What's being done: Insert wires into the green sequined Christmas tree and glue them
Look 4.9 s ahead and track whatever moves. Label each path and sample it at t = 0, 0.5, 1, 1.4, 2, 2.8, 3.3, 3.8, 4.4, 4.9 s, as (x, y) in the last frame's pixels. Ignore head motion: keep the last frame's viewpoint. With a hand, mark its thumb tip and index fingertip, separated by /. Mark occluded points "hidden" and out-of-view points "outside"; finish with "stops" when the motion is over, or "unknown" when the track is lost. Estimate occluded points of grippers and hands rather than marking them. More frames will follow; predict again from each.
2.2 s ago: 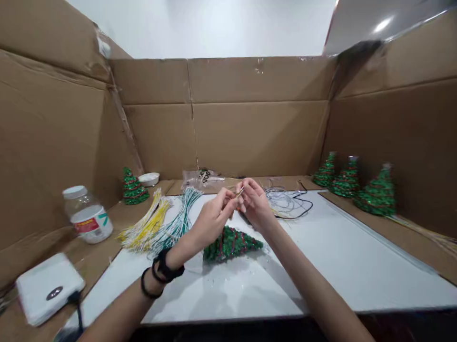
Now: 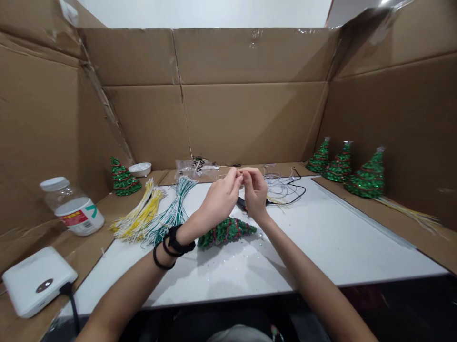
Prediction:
green sequined Christmas tree: (223, 232) (223, 232) (223, 232) (223, 232) (226, 223) (222, 208) (221, 207) (210, 209) stops
yellow and white wire pair: (240, 172) (255, 168) (251, 168) (226, 178) (225, 181) (231, 178) (228, 180) (219, 189) (223, 198) (223, 199)
left hand: (240, 177)/(241, 185) (222, 174)/(220, 184) (215, 170)/(216, 179) (223, 181)/(221, 187) (211, 219)/(204, 226) (211, 200)/(203, 209) (210, 199)/(210, 206) (200, 191)/(198, 204) (203, 201)/(194, 205) unknown
right hand: (245, 173)/(239, 175) (303, 159)/(291, 163) (303, 162)/(291, 165) (229, 181)/(225, 181) (227, 184)/(227, 187) (237, 178)/(235, 181) (234, 181)/(233, 183) (224, 190)/(223, 193) (227, 201)/(227, 205) (226, 203)/(226, 206)

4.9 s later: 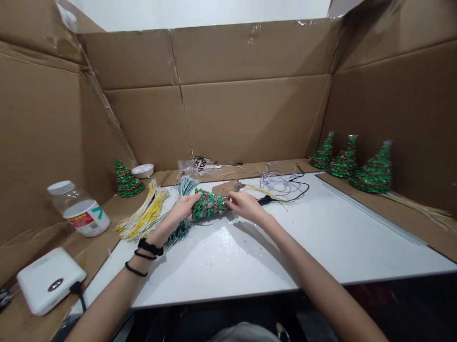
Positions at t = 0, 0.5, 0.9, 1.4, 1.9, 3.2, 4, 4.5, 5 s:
right hand: (228, 202)/(228, 205) (229, 200)/(230, 205) (230, 200)/(232, 205) (230, 200)/(230, 206) (230, 199)/(229, 204) (230, 207)/(233, 210) (236, 206)/(237, 210) (230, 208)/(225, 201) (230, 209)/(225, 205)

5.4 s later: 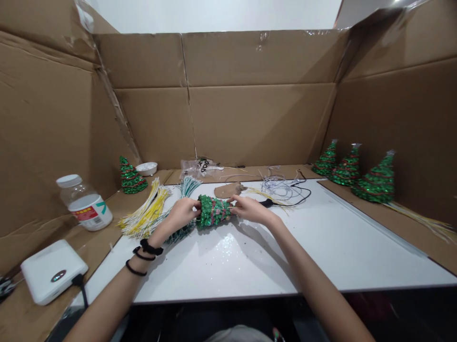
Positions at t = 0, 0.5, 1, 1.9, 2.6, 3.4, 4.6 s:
black hot glue gun: (266, 203) (266, 203) (266, 203) (266, 203) (266, 203) (266, 203) (250, 203)
left hand: (198, 211)/(201, 214) (191, 209)/(193, 212) (190, 213)/(188, 216) (195, 218)/(189, 223) (201, 211)/(207, 213) (204, 214)/(210, 216) (203, 213)/(200, 213)
right hand: (232, 209)/(227, 205) (232, 210)/(227, 205) (229, 206)/(237, 214) (231, 200)/(236, 208) (229, 202)/(232, 211) (227, 203)/(228, 210) (257, 209)/(251, 206)

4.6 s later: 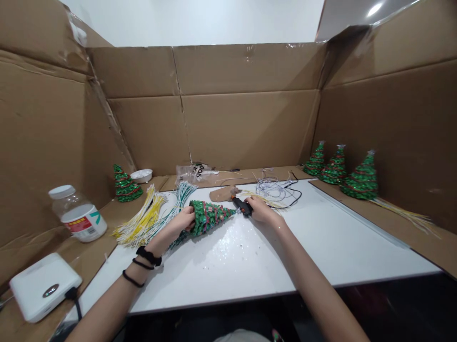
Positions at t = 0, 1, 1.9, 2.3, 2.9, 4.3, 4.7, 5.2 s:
right hand: (253, 212)/(246, 209) (232, 205)/(245, 211) (232, 205)/(246, 212) (232, 205)/(246, 211) (231, 205)/(247, 212) (217, 202)/(221, 205) stops

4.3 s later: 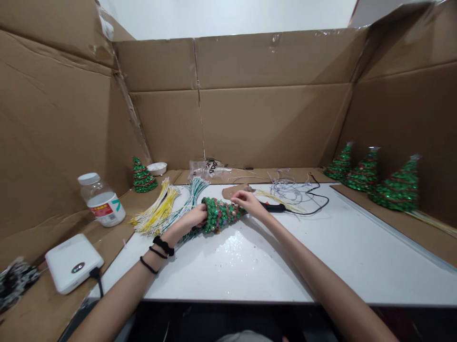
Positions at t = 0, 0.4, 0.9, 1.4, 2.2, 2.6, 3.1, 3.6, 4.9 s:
green sequined Christmas tree: (223, 215) (222, 215) (221, 215) (221, 216) (228, 222) (229, 225) stops
left hand: (211, 218)/(216, 214) (210, 215)/(214, 215) (211, 215)/(214, 218) (211, 216)/(215, 219) (215, 223)/(218, 227) unknown
right hand: (231, 199)/(235, 203) (232, 198)/(235, 203) (231, 199)/(234, 205) (229, 201)/(234, 206) (240, 210)/(233, 215) (240, 213)/(237, 219) (241, 218)/(237, 219) stops

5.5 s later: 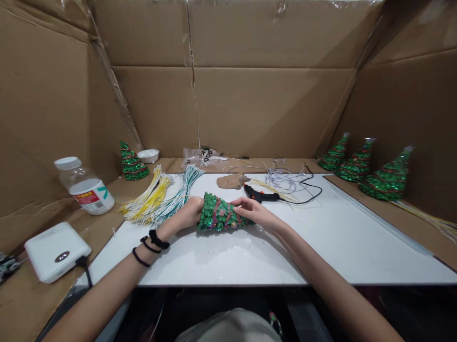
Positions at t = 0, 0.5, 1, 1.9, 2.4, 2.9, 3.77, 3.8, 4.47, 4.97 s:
green sequined Christmas tree: (221, 215) (221, 214) (222, 214) (222, 215) (223, 220) (226, 222) (226, 230) (226, 230) (224, 217) (222, 206)
yellow and white wire pair: hidden hidden hidden (264, 183) (276, 178) (227, 202) (220, 205) (222, 202) (253, 214) (251, 206)
left hand: (209, 213)/(206, 219) (208, 213)/(205, 219) (209, 213)/(205, 219) (206, 212)/(201, 219) (209, 214)/(201, 221) (210, 219)/(201, 225) (209, 226)/(199, 234) (209, 226)/(199, 234) (211, 213)/(206, 220) (219, 206)/(217, 207)
right hand: (234, 209)/(229, 209) (235, 208)/(229, 208) (236, 209)/(230, 208) (273, 179)/(269, 185) (278, 180)/(272, 176) (231, 207)/(225, 207) (224, 205)/(226, 206) (227, 200)/(227, 203) (250, 224)/(250, 224) (247, 209)/(246, 217)

